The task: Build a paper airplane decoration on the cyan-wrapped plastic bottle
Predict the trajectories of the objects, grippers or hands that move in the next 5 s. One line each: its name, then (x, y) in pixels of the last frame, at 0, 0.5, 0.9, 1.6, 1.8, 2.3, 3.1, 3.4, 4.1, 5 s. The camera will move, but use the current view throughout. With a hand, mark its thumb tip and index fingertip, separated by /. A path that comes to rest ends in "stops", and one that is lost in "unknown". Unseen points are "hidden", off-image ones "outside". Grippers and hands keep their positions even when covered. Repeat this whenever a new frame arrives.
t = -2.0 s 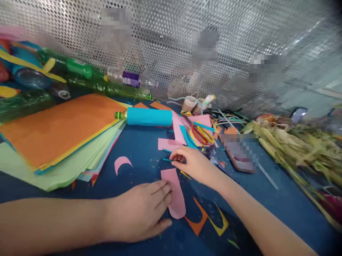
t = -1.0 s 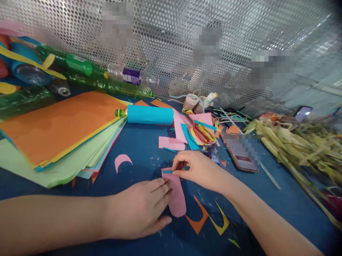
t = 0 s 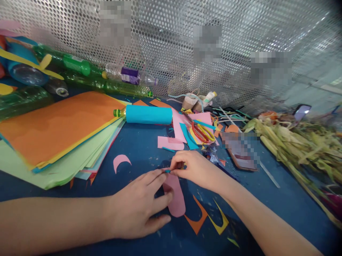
pink rounded paper wing: (175, 193) (174, 192) (174, 192) (175, 193) (175, 193) (174, 192) (173, 193) (174, 193) (173, 193) (168, 182)
short thin blue strip: (168, 171) (169, 171) (167, 171) (166, 172) (165, 172) (170, 171) (168, 171) (169, 171) (172, 170) (171, 162)
left hand: (168, 215)/(173, 195) (168, 218)/(174, 195) (169, 227)/(174, 200) (170, 225)/(172, 201) (170, 226)/(173, 201) (170, 219)/(173, 203) (165, 174)/(170, 170) (165, 171)/(168, 172) (165, 175)/(167, 177) (168, 168)/(169, 160)
right hand: (174, 170)/(171, 172) (177, 168)/(178, 169) (177, 168)/(178, 169) (167, 170)/(168, 173) (168, 170)/(169, 174) (174, 165)/(171, 169) (178, 172)/(174, 172) (178, 172)/(172, 172) (185, 174)/(184, 185) (179, 164)/(177, 165)

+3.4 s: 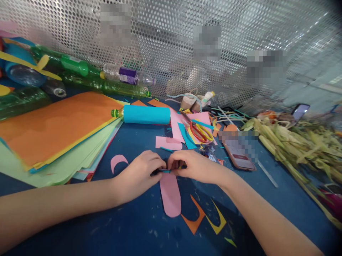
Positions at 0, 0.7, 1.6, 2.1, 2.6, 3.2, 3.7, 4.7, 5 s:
pink rounded paper wing: (170, 193) (170, 193) (165, 182) (162, 180) (165, 172) (165, 170) (162, 178) (157, 172) (158, 172)
short thin blue strip: (166, 171) (170, 170) (168, 162) (165, 161) hidden hidden hidden (162, 152) (162, 152)
left hand: (162, 171)/(165, 172) (162, 174)/(164, 177) (164, 168)/(166, 160) (161, 160)/(164, 160) (158, 154)/(162, 155) (160, 156)/(161, 151) (161, 160)/(164, 160) (158, 152)/(160, 151) (159, 152)/(160, 153)
right hand: (175, 172)/(169, 172) (182, 174)/(181, 184) (176, 163)/(174, 165) (169, 163)/(169, 165) (178, 156)/(170, 154) (173, 154)/(167, 153) (167, 162)/(167, 164) (164, 155)/(163, 154) (164, 155)/(163, 156)

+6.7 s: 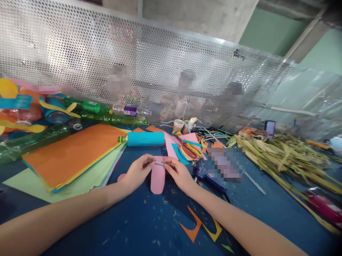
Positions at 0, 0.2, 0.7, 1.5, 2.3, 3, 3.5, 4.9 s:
pink rounded paper wing: (158, 178) (159, 178) (158, 180) (158, 182) (162, 164) (156, 169) (155, 169) (125, 156)
pink rounded paper wing: (162, 159) (162, 159) (162, 159) (162, 159) (162, 159) (162, 159) (162, 159) (162, 166)
left hand: (155, 162)/(156, 163) (156, 163)/(157, 163) (156, 163)/(157, 163) (158, 166)/(159, 166) (161, 169)/(162, 162) (157, 161)/(158, 157) (155, 160)/(156, 159) (160, 171)/(162, 167)
right hand: (164, 164)/(162, 164) (165, 164)/(162, 163) (165, 166)/(164, 165) (164, 169)/(162, 168) (167, 171)/(162, 165) (168, 166)/(166, 168) (167, 166)/(165, 169) (164, 175)/(161, 174)

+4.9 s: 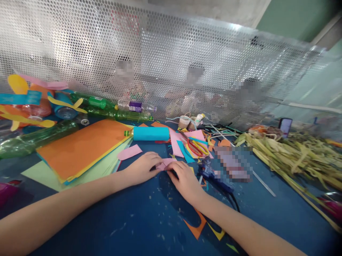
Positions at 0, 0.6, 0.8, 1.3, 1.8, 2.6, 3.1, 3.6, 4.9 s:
pink rounded paper wing: (167, 164) (168, 154) (171, 159) (163, 190) (167, 186) (166, 186) (167, 187) (170, 191) (169, 192)
dark blue hot glue gun: (213, 178) (213, 178) (213, 178) (213, 178) (213, 178) (213, 178) (212, 177) (211, 165) (181, 170)
left hand: (165, 169)/(167, 165) (160, 156)/(164, 152) (163, 158)/(167, 156) (158, 176)/(168, 179) (177, 239)/(175, 199) (177, 240)/(176, 201) (176, 235)/(177, 199) (176, 234)/(176, 194) (176, 231)/(174, 192)
right hand: (169, 172)/(166, 172) (183, 158)/(181, 154) (185, 158)/(180, 158) (171, 166)/(168, 164) (167, 173)/(163, 171) (171, 168)/(170, 169) (213, 178)/(218, 175) (211, 172)/(210, 167) (176, 174)/(192, 191)

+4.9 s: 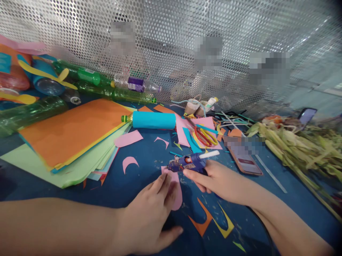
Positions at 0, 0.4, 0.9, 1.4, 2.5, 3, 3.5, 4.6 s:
short thin blue strip: (176, 154) (176, 154) (176, 154) (176, 154) (176, 154) (176, 154) (176, 154) (168, 167)
dark blue hot glue gun: (191, 165) (191, 165) (190, 165) (194, 164) (219, 170) stops
left hand: (181, 231)/(179, 186) (181, 231)/(179, 187) (180, 230)/(179, 187) (179, 232)/(178, 186) (183, 230)/(181, 188) (182, 231)/(181, 192) stops
right hand: (184, 170)/(203, 190) (184, 170)/(203, 189) (183, 169)/(202, 188) (189, 170)/(210, 189) (218, 179)/(220, 172) (200, 154)/(197, 154) (182, 156)/(181, 157) (176, 167)/(174, 168)

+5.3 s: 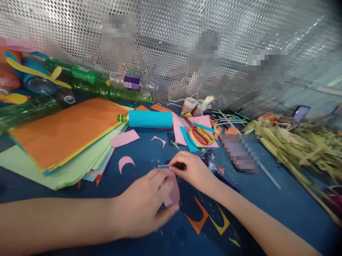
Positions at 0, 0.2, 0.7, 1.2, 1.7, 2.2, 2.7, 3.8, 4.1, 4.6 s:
pink rounded paper wing: (171, 187) (170, 188) (170, 188) (170, 188) (170, 189) (170, 188) (170, 188) (169, 175) (167, 175) (165, 179)
left hand: (175, 202)/(175, 183) (166, 165)/(166, 166) (166, 165)/(166, 165) (163, 167)/(164, 167) (164, 168)/(164, 174) (157, 172)/(158, 179) (160, 168)/(164, 167) (162, 162)/(163, 163) (158, 161)/(161, 163) (159, 159)/(162, 163)
right hand: (172, 167)/(170, 169) (173, 168)/(171, 169) (173, 166)/(169, 165) (174, 167)/(172, 167) (171, 170)/(168, 173) (178, 173)/(175, 175) (173, 168)/(172, 169) (175, 163)/(170, 161) stops

